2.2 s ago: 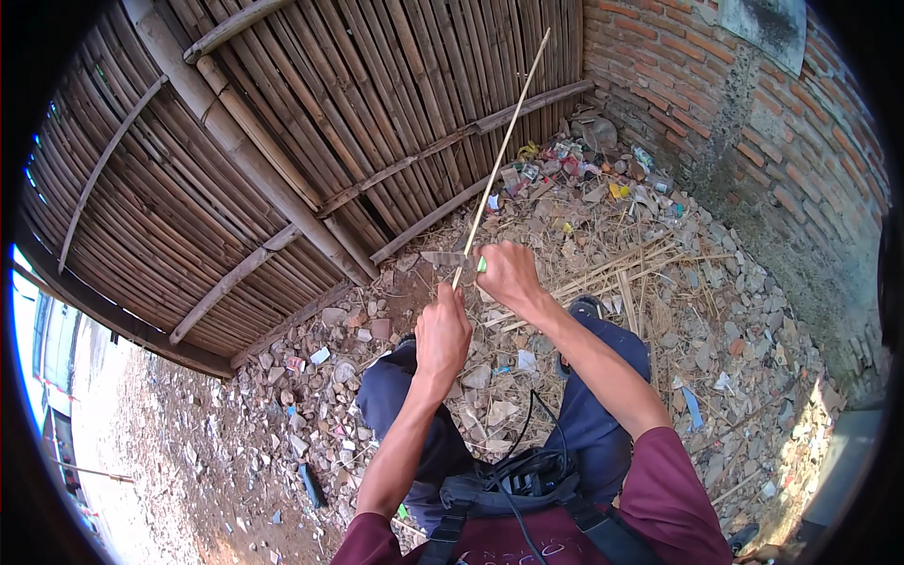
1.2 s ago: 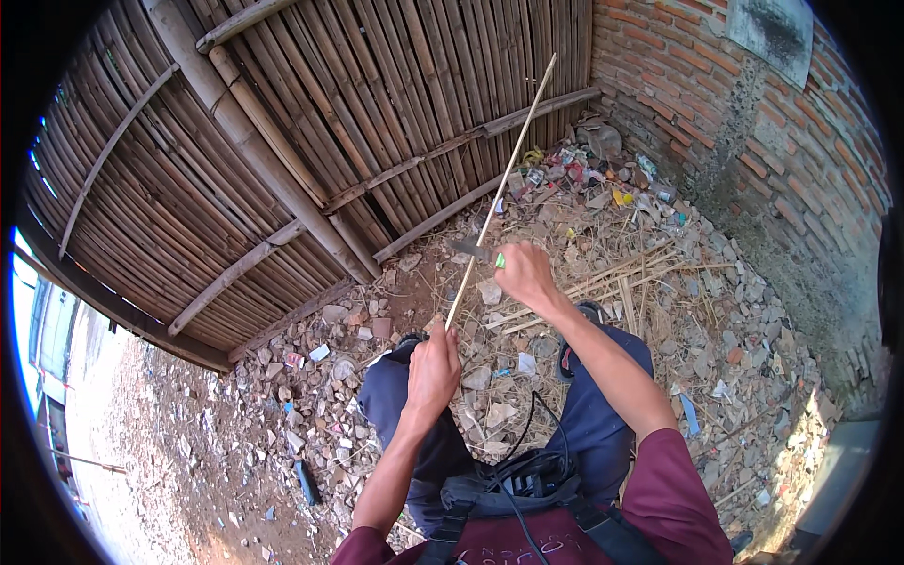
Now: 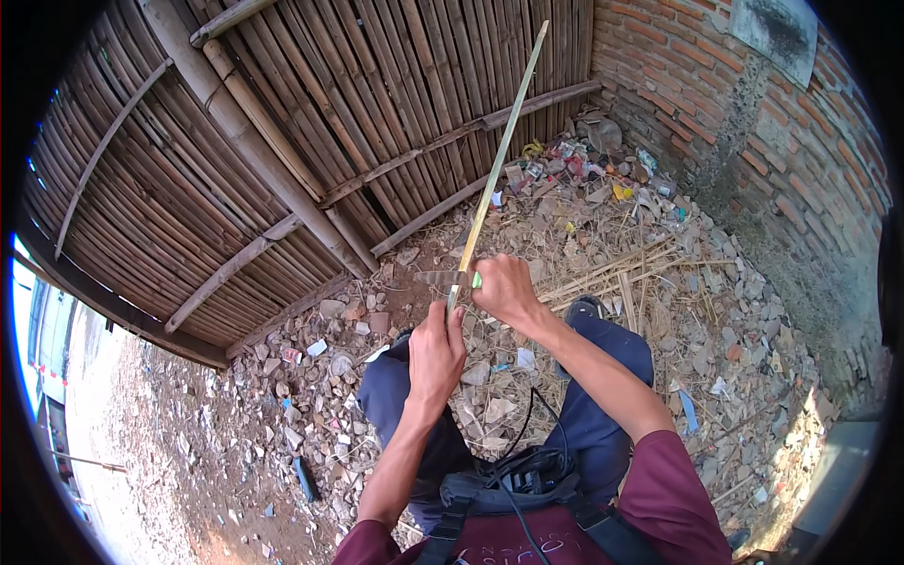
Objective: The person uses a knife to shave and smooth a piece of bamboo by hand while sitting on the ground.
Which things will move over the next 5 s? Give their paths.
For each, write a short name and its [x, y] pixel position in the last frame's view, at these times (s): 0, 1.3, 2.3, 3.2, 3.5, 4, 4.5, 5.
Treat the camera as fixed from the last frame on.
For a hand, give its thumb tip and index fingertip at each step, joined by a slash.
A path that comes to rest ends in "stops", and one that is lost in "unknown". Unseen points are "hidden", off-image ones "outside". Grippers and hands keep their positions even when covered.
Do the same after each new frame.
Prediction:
long bamboo strip: [497, 168] [487, 178] [515, 186] [504, 216] [506, 202] [486, 186] [477, 179] [488, 178]
knife with green handle: [473, 280] [496, 242] [511, 237] [573, 197] [508, 245] [465, 297] [467, 299] [488, 262]
left hand: [458, 311]/[452, 310] [440, 330]/[437, 336] [453, 340]/[445, 343] [432, 373]/[443, 383] [439, 350]/[458, 362] [434, 336]/[442, 341] stops
right hand: [480, 280]/[476, 275] [505, 234]/[495, 227] [512, 237]/[504, 232] [559, 204]/[557, 212] [513, 247]/[503, 240] [474, 295]/[473, 294] [472, 300]/[467, 290] [490, 266]/[480, 263]

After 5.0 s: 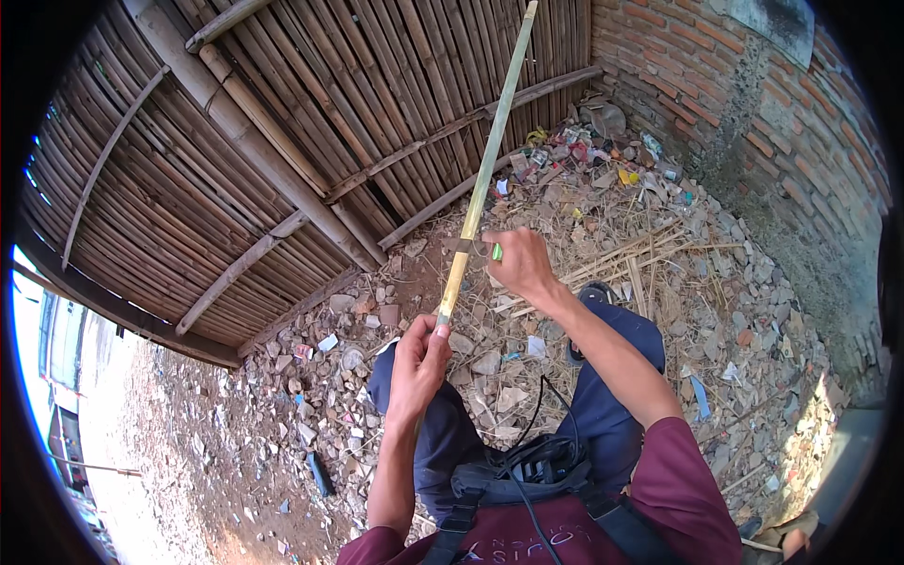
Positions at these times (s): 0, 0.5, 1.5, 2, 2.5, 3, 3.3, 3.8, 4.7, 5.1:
long bamboo strip: [487, 165] [487, 164] [505, 208] [536, 264] [469, 193] [485, 178] [466, 167] [472, 169] [477, 169] [510, 203]
knife with green handle: [493, 250] [475, 288] [520, 216] [625, 164] [522, 225] [480, 280] [470, 297] [471, 296] [474, 293] [529, 212]
left hand: [445, 326]/[448, 332] [446, 323]/[450, 329] [445, 379]/[445, 388] [434, 432]/[431, 439] [426, 363]/[431, 385] [439, 347]/[439, 361] [442, 335]/[433, 340] [452, 335]/[437, 340] [455, 339]/[443, 345] [465, 372]/[458, 379]
right hand: [495, 254]/[484, 251] [475, 288]/[465, 281] [521, 217]/[509, 209] [608, 172]/[604, 175] [527, 229]/[515, 229] [485, 281]/[475, 272] [475, 296]/[468, 289] [469, 300]/[466, 292] [473, 290]/[464, 287] [517, 215]/[517, 225]

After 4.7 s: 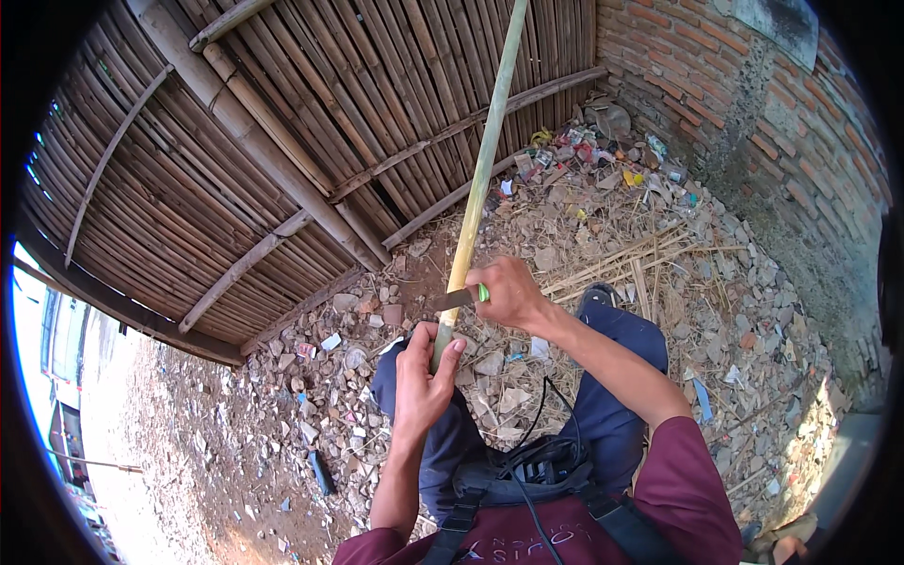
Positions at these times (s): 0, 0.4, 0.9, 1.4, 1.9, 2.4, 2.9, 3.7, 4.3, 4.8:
long bamboo strip: [483, 169] [516, 204] [524, 170] [521, 176] [543, 249] [491, 205] [492, 175] [495, 186] [504, 209] [516, 277]
knife with green handle: [479, 294] [534, 214] [511, 263] [520, 250] [600, 166] [516, 246] [474, 300] [498, 251] [517, 230] [576, 172]
left hand: [459, 340]/[447, 346] [468, 372]/[461, 380] [460, 355]/[455, 374] [463, 361]/[456, 372] [451, 429]/[444, 439] [428, 373]/[435, 398] [443, 329]/[452, 355] [446, 342]/[449, 366] [448, 372]/[450, 392] [439, 433]/[441, 449]
right hand: [478, 291]/[469, 288] [522, 217]/[523, 226] [510, 257]/[507, 260] [519, 238]/[515, 250] [585, 172]/[579, 179] [527, 247]/[519, 250] [488, 299]/[481, 291] [510, 254]/[495, 247] [522, 234]/[507, 225] [568, 176]/[572, 186]

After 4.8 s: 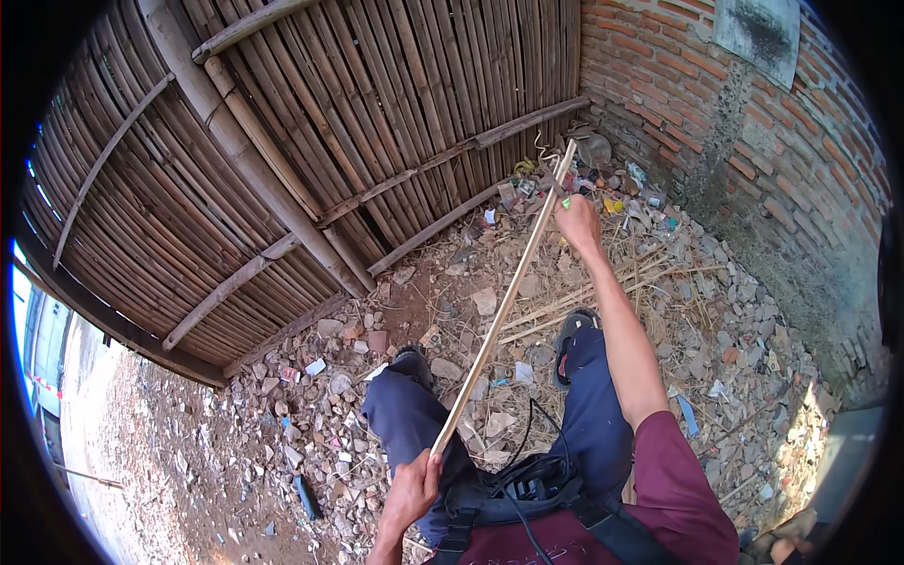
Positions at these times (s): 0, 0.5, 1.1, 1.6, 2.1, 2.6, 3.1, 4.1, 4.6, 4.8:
long bamboo strip: [508, 301] [479, 253] [526, 163] [511, 164] [517, 176] [518, 164] [513, 165] [522, 184] [523, 172] [529, 169]
knife with green handle: [565, 201] [549, 226] [519, 233] [503, 268] [497, 274] [492, 283] [488, 285] [558, 212] [496, 278] [499, 279]
left hand: [435, 451]/[436, 466] [416, 402]/[429, 419] [459, 275]/[463, 303] [471, 284]/[469, 307] [487, 290]/[476, 291] [471, 287]/[472, 298] [468, 289]/[472, 303] [465, 331]/[469, 350] [471, 317]/[472, 331] [472, 318]/[469, 328]
right hand: [558, 204]/[561, 214] [538, 238]/[532, 238] [514, 240]/[527, 224] [506, 273]/[501, 257] [495, 278]/[490, 276] [487, 285]/[486, 282] [481, 283]/[484, 281] [552, 212]/[548, 222] [498, 276]/[500, 275] [499, 277]/[500, 276]

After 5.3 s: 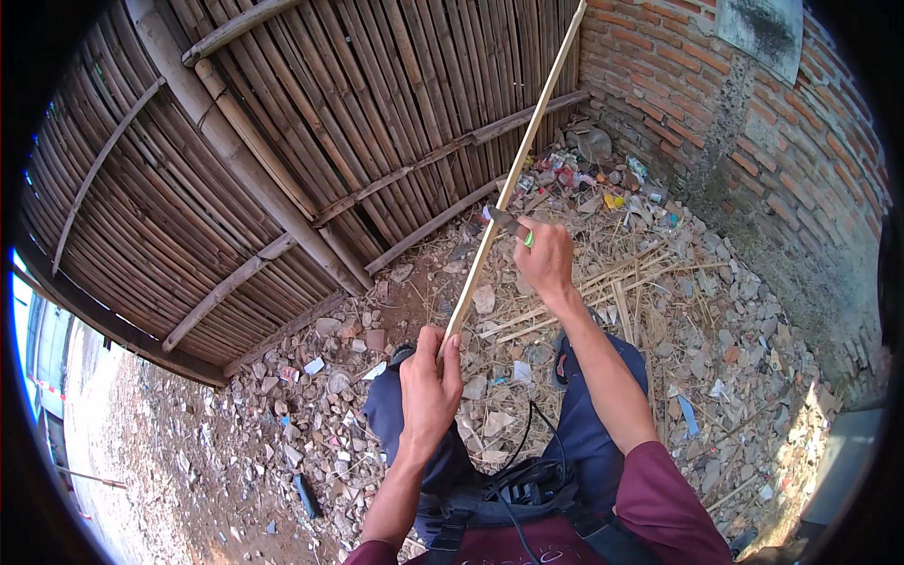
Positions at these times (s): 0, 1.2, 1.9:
long bamboo strip: [514, 172] [506, 171] [505, 192]
knife with green handle: [525, 236] [489, 280] [504, 264]
left hand: [454, 338]/[448, 344] [452, 335]/[450, 338] [443, 361]/[443, 362]
right hand: [521, 237]/[514, 240] [487, 268]/[488, 276] [506, 257]/[499, 256]

